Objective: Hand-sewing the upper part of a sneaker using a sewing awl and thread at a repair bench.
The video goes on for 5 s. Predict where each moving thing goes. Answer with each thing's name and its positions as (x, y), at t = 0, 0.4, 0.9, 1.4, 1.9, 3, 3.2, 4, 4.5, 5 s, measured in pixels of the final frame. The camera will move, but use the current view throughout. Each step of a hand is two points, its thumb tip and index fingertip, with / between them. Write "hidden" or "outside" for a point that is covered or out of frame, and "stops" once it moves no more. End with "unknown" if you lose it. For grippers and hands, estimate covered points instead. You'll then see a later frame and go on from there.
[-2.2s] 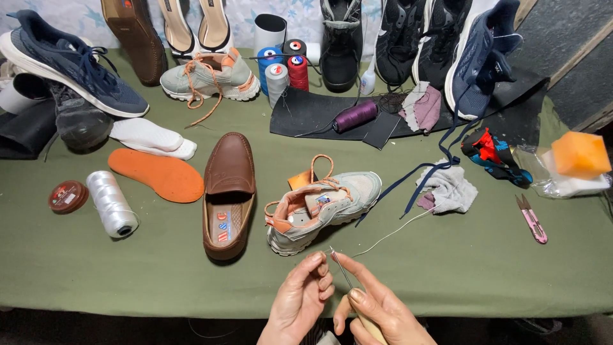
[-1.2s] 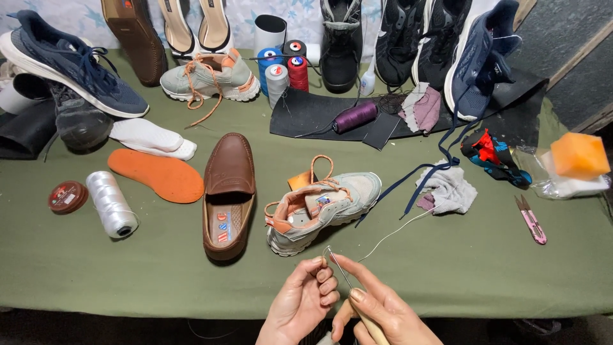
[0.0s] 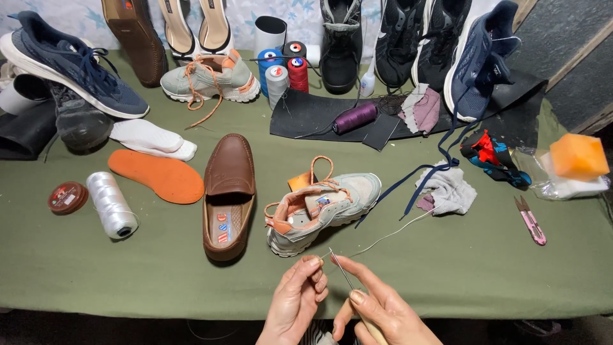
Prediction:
wooden-handled sewing awl: (364, 314) (365, 309) (358, 289) (363, 288) (366, 297) (363, 300) (366, 303) (362, 309) (358, 304) (369, 309)
length of white thread: (374, 245) (371, 246) (364, 251) (367, 250) (366, 250) (366, 249) (365, 249) (365, 250) (362, 251) (360, 253)
left hand: (318, 261)/(318, 264) (321, 265)/(322, 266) (324, 267)/(323, 270) (324, 263)/(323, 267) (324, 269)/(323, 268) (326, 264)/(326, 264) (327, 263)/(327, 262) (328, 268)/(327, 257) (316, 276)/(321, 260) (316, 233)/(310, 213)
right hand: (353, 291)/(332, 259) (353, 289)/(334, 258) (342, 280)/(339, 240) (348, 278)/(332, 242) (349, 282)/(331, 247) (350, 291)/(332, 255) (351, 290)/(329, 257) (349, 291)/(332, 264) (342, 295)/(328, 276) (350, 289)/(335, 270)

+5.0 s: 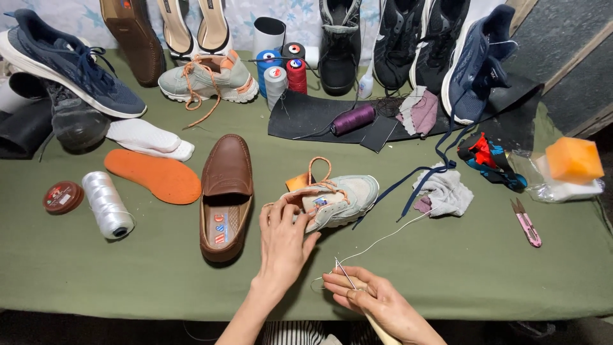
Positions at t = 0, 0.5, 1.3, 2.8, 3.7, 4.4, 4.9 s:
wooden-handled sewing awl: (368, 310) (372, 306) (370, 282) (374, 279) (375, 273) (383, 279) (360, 280)
length of white thread: (359, 254) (363, 255) (373, 247) (376, 240) (379, 237) (373, 243) (360, 255)
grey sneaker with orange laces: (324, 209) (331, 224) (332, 222) (337, 225) (336, 222) (339, 228) (334, 224)
left hand: (315, 234)/(310, 214) (323, 221)/(293, 228) (317, 239)/(285, 225) (321, 241)/(297, 237) (323, 239)/(296, 238) (328, 247)/(306, 246) (320, 240)/(296, 240)
right hand: (349, 290)/(334, 271) (348, 283)/(333, 269) (344, 268)/(327, 257) (343, 262)/(333, 262) (342, 260)/(333, 262) (355, 271)/(343, 257) (351, 277)/(340, 260)

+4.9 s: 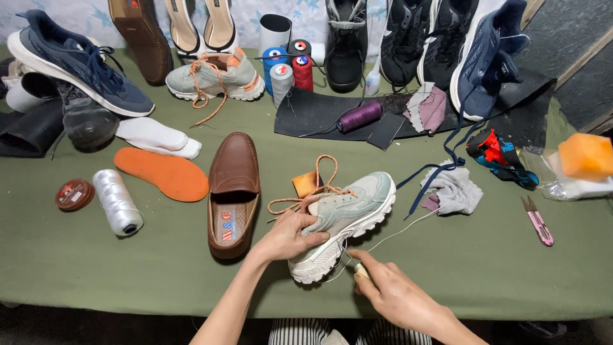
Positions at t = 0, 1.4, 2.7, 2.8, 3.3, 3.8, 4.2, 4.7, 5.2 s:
wooden-handled sewing awl: (367, 278) (376, 303) (377, 288) (375, 289) (369, 293) (364, 295) (360, 292) stops
length of white thread: (367, 252) (348, 260) (340, 259) (340, 260) (344, 257) (354, 253) (348, 255) (342, 258) (341, 259)
grey sneaker with orange laces: (340, 221) (324, 203) stops
left hand: (326, 237)/(302, 238) (313, 256)/(312, 259) (301, 267)/(302, 271) (300, 267)/(301, 272) (309, 269)/(309, 253) (332, 268)/(332, 263) (308, 249)/(308, 248) (321, 257)/(319, 257) (323, 259)/(320, 259)
right hand: (357, 275)/(346, 257) (366, 292)/(350, 274) (368, 273)/(352, 250) (366, 273)/(349, 249) (361, 279)/(338, 253) (353, 288)/(334, 256) (351, 294)/(338, 254) (348, 298)/(344, 249) (348, 302)/(344, 249)

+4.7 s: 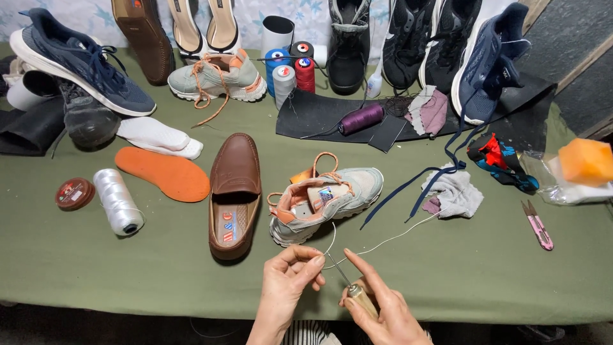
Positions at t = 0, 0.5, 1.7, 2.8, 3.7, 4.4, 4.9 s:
wooden-handled sewing awl: (358, 295) (358, 296) (361, 309) (363, 303) (369, 299) (364, 291) (370, 293)
length of white thread: (343, 260) (343, 261) (351, 257) (357, 257) (378, 265) (377, 260) (384, 253)
left hand: (322, 259)/(321, 259) (324, 261)/(321, 261) (331, 272)/(337, 267) (326, 273)/(325, 273) (329, 280)/(335, 278) (330, 279)/(335, 268) (331, 263)/(341, 255)
right hand: (349, 300)/(346, 251) (349, 304)/(346, 251) (349, 311)/(335, 264) (355, 315)/(338, 260) (364, 310)/(343, 254) (352, 295)/(340, 247) (360, 297)/(347, 247)

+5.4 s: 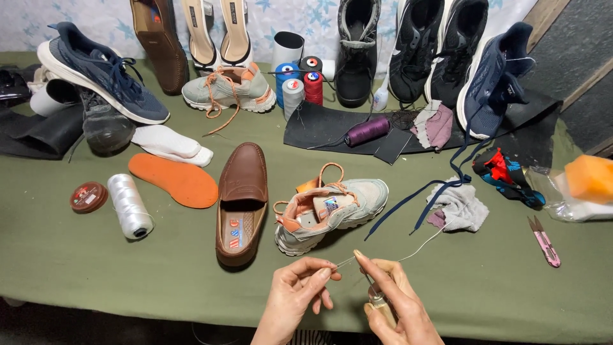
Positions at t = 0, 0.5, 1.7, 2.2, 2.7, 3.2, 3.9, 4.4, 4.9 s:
wooden-handled sewing awl: (377, 301) (379, 302) (389, 301) (388, 304) (376, 311) (382, 313) (387, 323) (382, 320) (377, 316)
length of white thread: (388, 264) (377, 258) (378, 255) (377, 256) (377, 265) (383, 269) (381, 279) stops
left hand: (328, 271)/(336, 271) (334, 275)/(338, 288) (324, 276)/(334, 271) (322, 277)/(332, 272) (334, 280)/(330, 231) (343, 273)/(349, 271) (336, 278)/(348, 284) (341, 283)/(352, 288) (335, 275)/(344, 279)
right hand: (376, 307)/(357, 256) (374, 307)/(356, 257) (374, 306)/(369, 248) (376, 305)/(368, 248) (362, 318)/(354, 262) (369, 321)/(353, 262) (377, 336)/(352, 273) (377, 308)/(348, 270) (369, 315)/(344, 273)

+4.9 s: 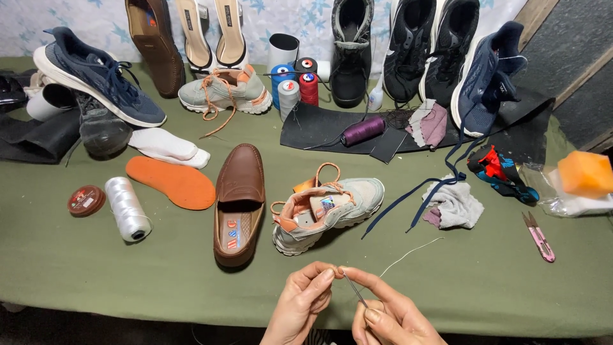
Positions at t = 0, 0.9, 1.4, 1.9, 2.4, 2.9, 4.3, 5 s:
wooden-handled sewing awl: (374, 312) (374, 305) (371, 295) (372, 294) (373, 303) (372, 304) (365, 279) (361, 280)
length of white thread: (377, 278) (338, 269) (331, 268) (328, 267) (333, 264) (331, 266) (322, 263) (330, 263)
left hand: (332, 273)/(341, 277) (297, 266)/(301, 270) (291, 257)/(293, 254) (280, 258)/(280, 250) (332, 266)/(328, 255) (325, 265)/(331, 267) (275, 268)/(274, 255) (319, 222)/(315, 215)
right hand: (366, 312)/(341, 271) (359, 294)/(334, 268) (350, 278)/(333, 262) (353, 277)/(335, 255) (351, 285)/(330, 262) (347, 286)/(328, 263) (358, 284)/(351, 275) (355, 280)/(347, 269)

